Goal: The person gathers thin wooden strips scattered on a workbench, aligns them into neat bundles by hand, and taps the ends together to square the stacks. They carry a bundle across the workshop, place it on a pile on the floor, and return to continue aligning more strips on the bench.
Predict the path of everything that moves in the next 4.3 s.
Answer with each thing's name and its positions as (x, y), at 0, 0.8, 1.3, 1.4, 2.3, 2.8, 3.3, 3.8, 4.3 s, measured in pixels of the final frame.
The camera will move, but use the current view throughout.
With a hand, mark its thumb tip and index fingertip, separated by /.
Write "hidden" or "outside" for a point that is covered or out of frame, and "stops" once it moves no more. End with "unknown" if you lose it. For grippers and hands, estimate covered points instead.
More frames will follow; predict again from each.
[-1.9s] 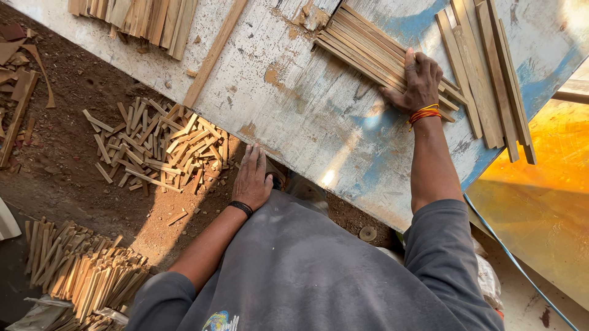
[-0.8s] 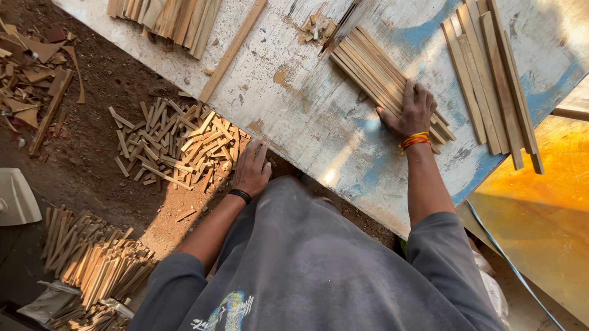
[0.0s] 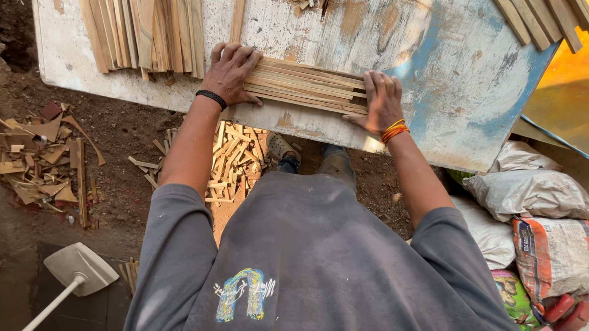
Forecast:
bundle of thin wooden strips: (306, 86) (318, 20) (321, 0) outside outside (324, 91) (285, 83) (279, 60) (287, 23)
left hand: (259, 112)/(260, 52) (268, 50)/outside (269, 31)/outside (270, 27)/outside unknown
right hand: (340, 120)/(366, 70) (362, 60)/(390, 8) (366, 47)/outside (365, 44)/outside (363, 27)/outside (333, 118)/(350, 85) (292, 107)/(304, 63) (350, 118)/(376, 90) (365, 138)/(387, 115)

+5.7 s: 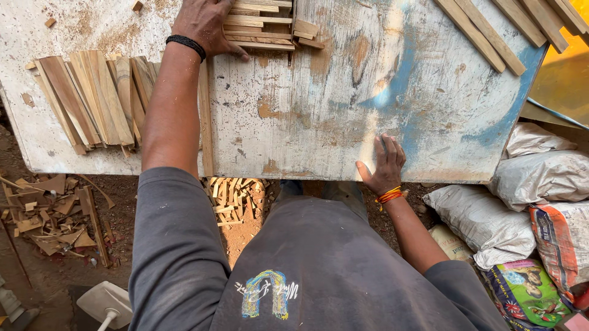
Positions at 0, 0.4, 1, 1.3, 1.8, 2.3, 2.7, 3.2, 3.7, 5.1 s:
bundle of thin wooden strips: hidden (238, 1) (202, 242) (208, 253) (276, 200) (210, 264) (171, 297) (187, 256) (133, 86) hidden
small wooden offcuts: (308, 35) (308, 35) (305, 29) (307, 178) hidden hidden hidden hidden hidden hidden
right hand: (359, 162)/(377, 139) (360, 161)/(378, 138) (331, 47)/(319, 5) (318, 169)/(293, 145) (292, 189)/(277, 162) (191, 239)/(183, 225) (144, 280)/(136, 265) (155, 242)/(150, 228) (212, 138)/(213, 124) (423, 98)/(417, 95)

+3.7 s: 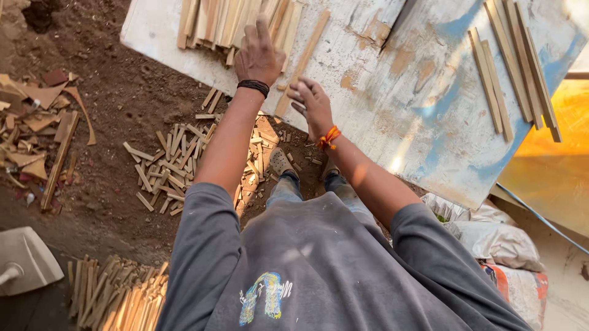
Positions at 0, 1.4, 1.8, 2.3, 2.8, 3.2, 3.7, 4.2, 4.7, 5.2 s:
bundle of long wooden strips: (515, 72) (515, 72) (543, 69) (470, 106) (472, 129) (475, 137) (477, 138) (480, 131) (482, 128) (477, 127)
left hand: (267, 46)/(257, 17) (432, 153)/(419, 139) (423, 140)/(409, 128) (437, 134)/(419, 117) (454, 141)/(433, 131) (450, 150)/(434, 134) (439, 148)/(427, 145) (442, 147)/(433, 135) (437, 150)/(424, 146) (423, 148)/(421, 129)
right hand: (302, 87)/(299, 81) (445, 128)/(438, 127) (488, 91)/(531, 67) (438, 139)/(454, 127) (447, 139)/(440, 138) (466, 130)/(456, 127) (448, 137)/(443, 130) (447, 128)/(452, 125) (454, 123)/(451, 124) (448, 121)/(451, 115)

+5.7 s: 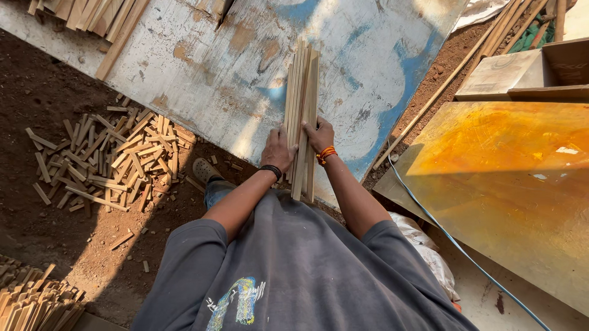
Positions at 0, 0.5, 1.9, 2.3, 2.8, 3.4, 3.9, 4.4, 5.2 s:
bundle of long wooden strips: (301, 115) (295, 123) (316, 155) (326, 161) (328, 162) (305, 142) (298, 96) (304, 92) (307, 85)
left hand: (297, 146)/(281, 122) (310, 154)/(288, 135) (254, 121)/(260, 98) (265, 134)/(271, 108) (262, 147)/(262, 116) (224, 141)/(222, 126) (189, 173)/(188, 162) (173, 135)/(167, 147) (168, 140)/(162, 151)
right hand: (300, 116)/(305, 115) (308, 121)/(307, 113) (308, 174)/(317, 139) (317, 183)/(342, 146) (319, 182)/(343, 148) (299, 159)/(317, 130) (288, 116)/(308, 88) (295, 112)/(314, 83) (298, 107)/(316, 77)

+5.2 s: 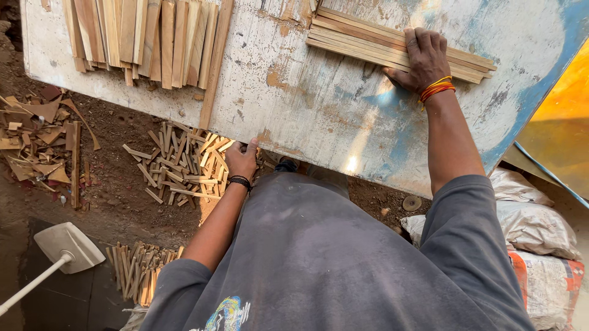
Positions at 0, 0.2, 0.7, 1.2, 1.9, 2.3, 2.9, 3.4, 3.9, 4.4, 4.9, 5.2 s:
bundle of long wooden strips: (398, 46) (399, 43) (400, 36) (402, 23) (317, 108) (313, 100) (303, 98) (315, 47) (316, 35) (322, 15) (357, 39) (305, 91)
left hand: (257, 139)/(252, 149) (257, 139)/(252, 148) (257, 137)/(253, 147) (254, 134)/(250, 144) (240, 105)/(204, 71) (247, 108)/(243, 57) (243, 97)/(245, 55) (252, 49)/outside (252, 35)/outside (253, 14)/outside unknown
right hand: (386, 74)/(411, 34) (390, 71)/(412, 29) (388, 62)/(415, 19) (387, 48)/(415, 5) (309, 129)/(322, 94) (302, 119)/(318, 82) (339, 131)/(367, 95) (355, 88)/(385, 50) (359, 78)/(386, 36) (364, 63)/(394, 20) (354, 70)/(385, 37) (306, 117)/(327, 83)

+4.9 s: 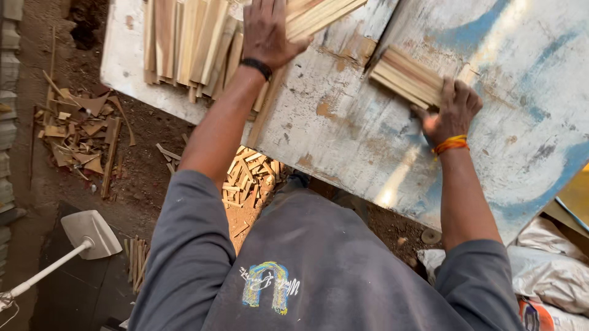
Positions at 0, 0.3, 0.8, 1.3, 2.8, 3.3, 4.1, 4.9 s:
bundle of long wooden strips: (414, 81) (356, 124) (318, 115) (337, 82) (354, 7) (258, 135) (201, 285) (194, 98)
small wooden offcuts: hidden hidden hidden hidden (406, 45) (294, 170) hidden hidden
right hand: (408, 109)/(443, 82) (353, 148)/(380, 120) (322, 140)/(348, 107) (380, 108)/(392, 88) (402, 64)/(419, 38) (285, 188)/(297, 149) (186, 274)/(195, 252) (265, 116)/(282, 102)

